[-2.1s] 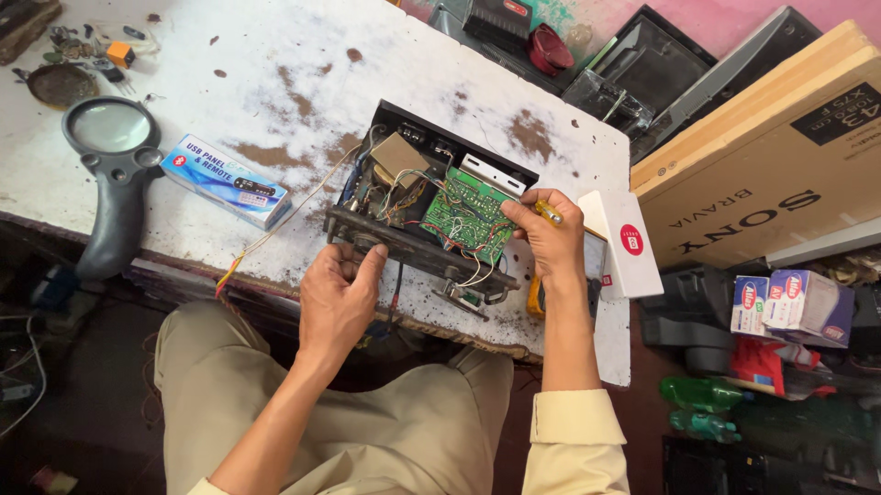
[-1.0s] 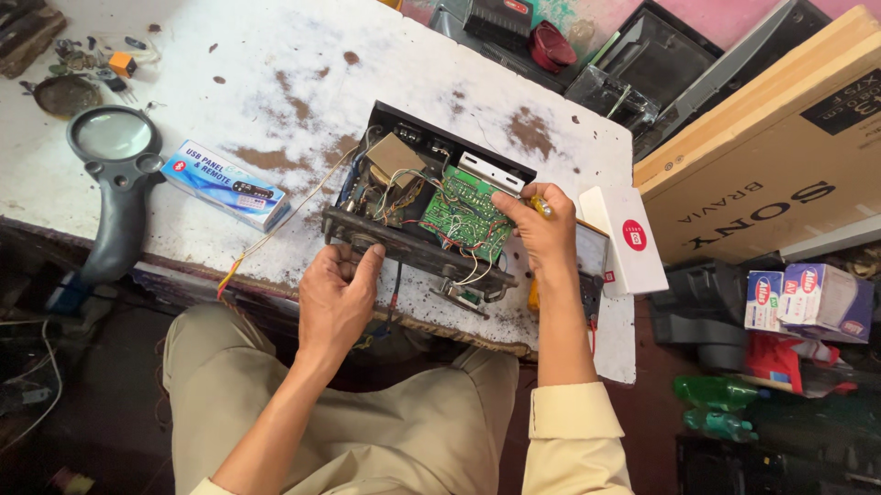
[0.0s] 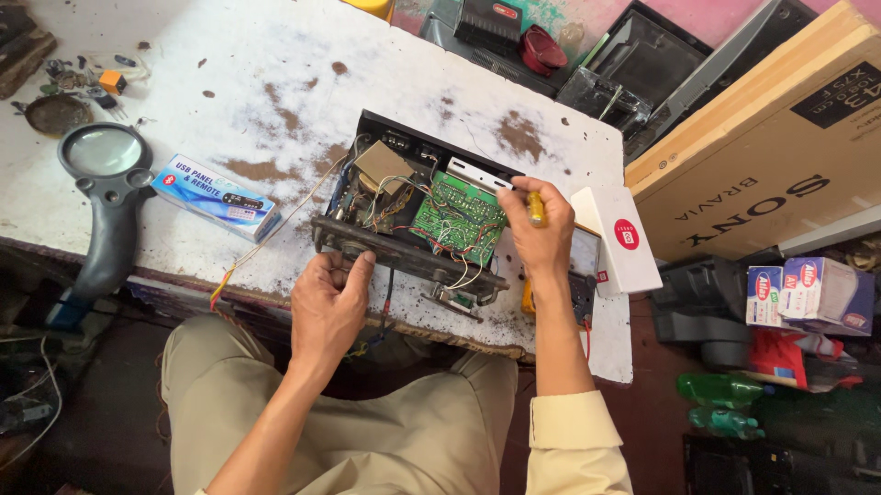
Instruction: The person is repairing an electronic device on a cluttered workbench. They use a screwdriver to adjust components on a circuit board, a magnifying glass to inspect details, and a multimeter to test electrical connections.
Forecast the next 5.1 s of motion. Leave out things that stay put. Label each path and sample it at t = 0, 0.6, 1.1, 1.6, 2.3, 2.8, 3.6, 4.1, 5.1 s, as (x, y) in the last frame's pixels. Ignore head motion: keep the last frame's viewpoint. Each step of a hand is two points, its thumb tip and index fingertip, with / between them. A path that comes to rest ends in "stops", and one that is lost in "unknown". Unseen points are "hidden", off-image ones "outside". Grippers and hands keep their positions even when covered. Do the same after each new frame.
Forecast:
yellow screwdriver: (535, 208) (525, 198) (539, 203) (552, 211) (553, 213) (543, 212) (580, 242) (475, 408) (499, 292)
left hand: (370, 252)/(356, 266) (371, 256)/(357, 269) (370, 256)/(357, 271) (369, 254)/(354, 267) (492, 292)/(465, 231) (496, 296)/(458, 239) (433, 298)/(432, 267) (402, 416)/(398, 413) (384, 396)/(383, 365)
right hand: (499, 196)/(510, 184) (492, 200)/(506, 186) (508, 185)/(510, 186) (516, 182)/(515, 188) (517, 179)/(520, 184) (507, 182)/(508, 185) (572, 206)/(555, 204) (431, 409)/(436, 404) (502, 325)/(508, 313)

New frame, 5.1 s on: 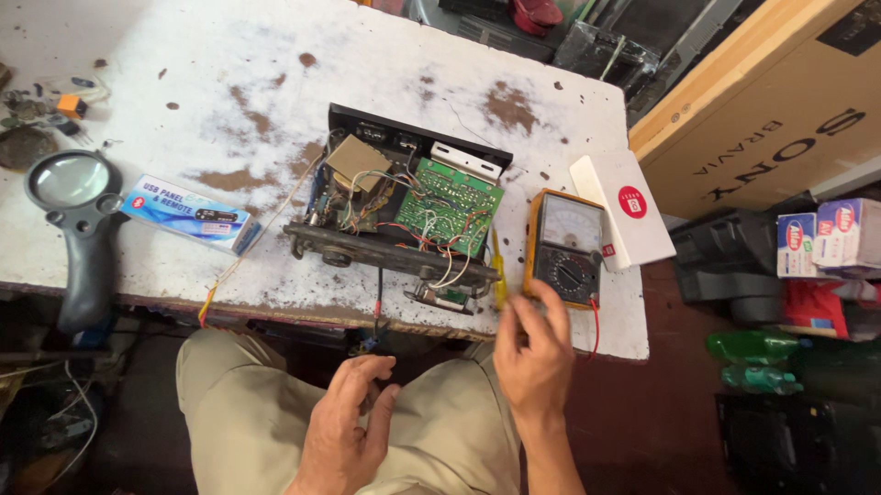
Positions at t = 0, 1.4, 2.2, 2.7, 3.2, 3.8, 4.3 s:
black multimeter probe: hidden (565, 439) (488, 376) (393, 248) (372, 239) (305, 277) (344, 255)
red multimeter probe: hidden hidden hidden (556, 389) (569, 458) (707, 380) (662, 383)
left hand: (393, 393)/(388, 362) (534, 423)/(530, 420) (477, 372)/(482, 356) (409, 248)/(408, 228) (389, 240)/(384, 223) (318, 276)/(310, 264) (364, 253)/(354, 241)
right hand: (508, 310)/(514, 297) (604, 429)/(610, 425) (561, 387)/(581, 375) (532, 358)/(531, 368) (553, 429)/(563, 439) (721, 372)/(712, 372) (662, 381)/(658, 377)

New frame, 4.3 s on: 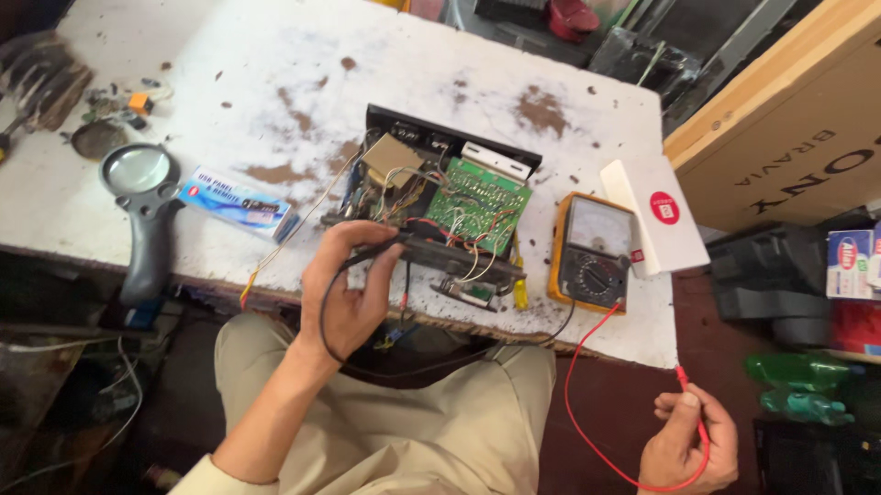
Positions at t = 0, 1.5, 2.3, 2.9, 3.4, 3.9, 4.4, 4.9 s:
black multimeter probe: (374, 247) (425, 246) (448, 261) stops
red multimeter probe: (690, 396) (619, 367) (624, 370) (611, 355) (580, 293) (502, 236) stops
left hand: (393, 246)/(385, 234) (432, 243)/(436, 211) (466, 249)/(477, 226) (461, 247)/(477, 219) (458, 248)/(476, 222) (456, 239)/(474, 218) stops
right hand: (690, 394)/(686, 389) (616, 371)/(619, 360) (628, 381)/(627, 370) (617, 370)/(617, 356) (589, 318)/(592, 296) (498, 235)/(506, 232) (491, 234)/(499, 235) (501, 234)/(508, 236)

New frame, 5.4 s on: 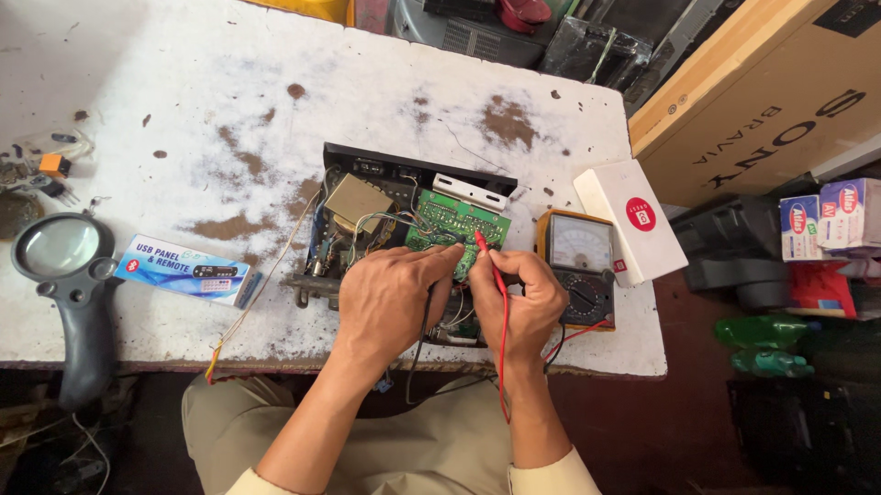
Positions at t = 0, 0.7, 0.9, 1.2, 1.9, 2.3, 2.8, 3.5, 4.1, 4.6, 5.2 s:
red multimeter probe: (487, 256) (501, 260) (500, 260) (500, 259) (499, 255) (499, 255) (497, 256) (619, 290) (605, 282) (596, 284) (491, 260)
right hand: (485, 254)/(494, 262) (498, 258)/(506, 266) (498, 258)/(506, 267) (498, 258)/(505, 265) (497, 257)/(505, 262) (497, 255)/(506, 261) (496, 255)/(504, 259) (585, 290)/(601, 284) (576, 295)/(584, 285) (593, 288)/(587, 265) (485, 253)/(495, 262)

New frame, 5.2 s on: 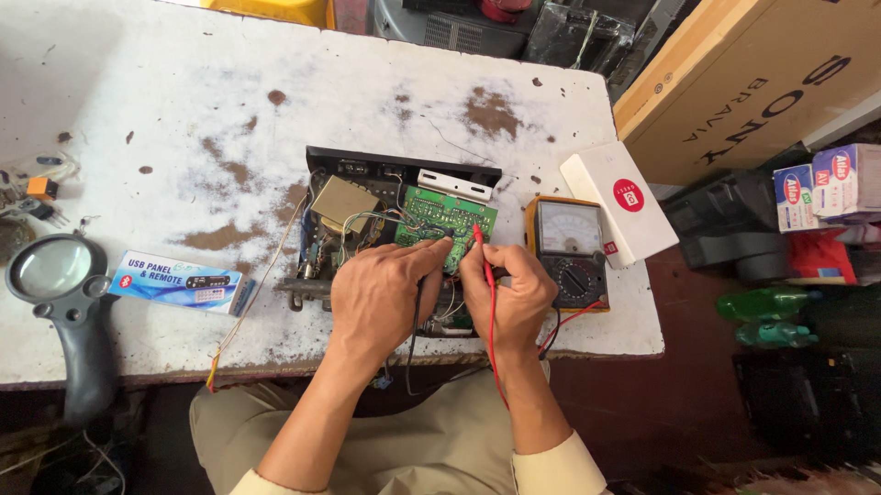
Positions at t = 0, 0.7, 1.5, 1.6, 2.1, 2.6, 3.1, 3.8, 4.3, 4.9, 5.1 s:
black multimeter probe: (421, 283) (422, 285) (416, 284) (414, 285) (415, 285) (419, 281) (422, 250) (560, 427) (580, 418) hidden hidden
red multimeter probe: (483, 252) (483, 248) (480, 251) (477, 250) (479, 250) (506, 248) (751, 370) (603, 416) hidden hidden hidden
left hand: (433, 266)/(447, 241) (435, 268)/(446, 242) (431, 266)/(441, 245) (433, 266)/(440, 243) (433, 267)/(440, 244) (437, 258)/(446, 238) (439, 237)/(443, 222) (553, 428)/(537, 407) (542, 432)/(541, 397) (420, 311)/(415, 305) (413, 308)/(411, 328)
right hand: (476, 245)/(487, 253) (478, 244)/(487, 251) (473, 244)/(482, 251) (470, 244)/(482, 250) (472, 245)/(482, 251) (502, 244)/(512, 245) (743, 359)/(737, 350) (618, 426)/(620, 402) (589, 428)/(586, 416) (611, 388)/(605, 379) (606, 375)/(610, 368)

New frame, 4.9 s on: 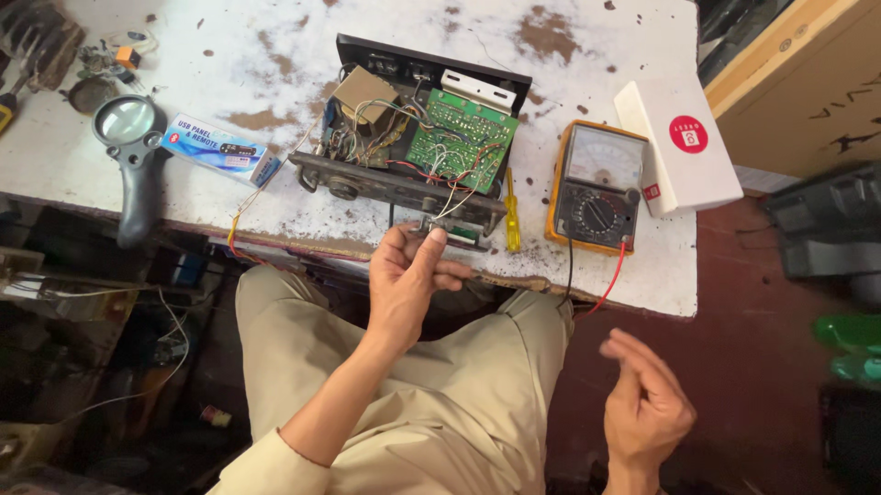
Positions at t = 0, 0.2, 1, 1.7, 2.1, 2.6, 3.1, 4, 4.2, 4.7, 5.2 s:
left hand: (437, 232)/(436, 229) (430, 225)/(426, 247) (442, 253)/(426, 233) (284, 320)/(397, 288) (291, 270)/(311, 335) (421, 242)/(420, 219) (428, 222)/(435, 217) stops
right hand: (625, 349)/(621, 339) (621, 333)/(627, 326) (563, 349)/(547, 321) (460, 334)/(357, 316) (409, 367)/(391, 349) (488, 255)/(499, 241) (508, 256)/(508, 247) (513, 252)/(515, 242) stops

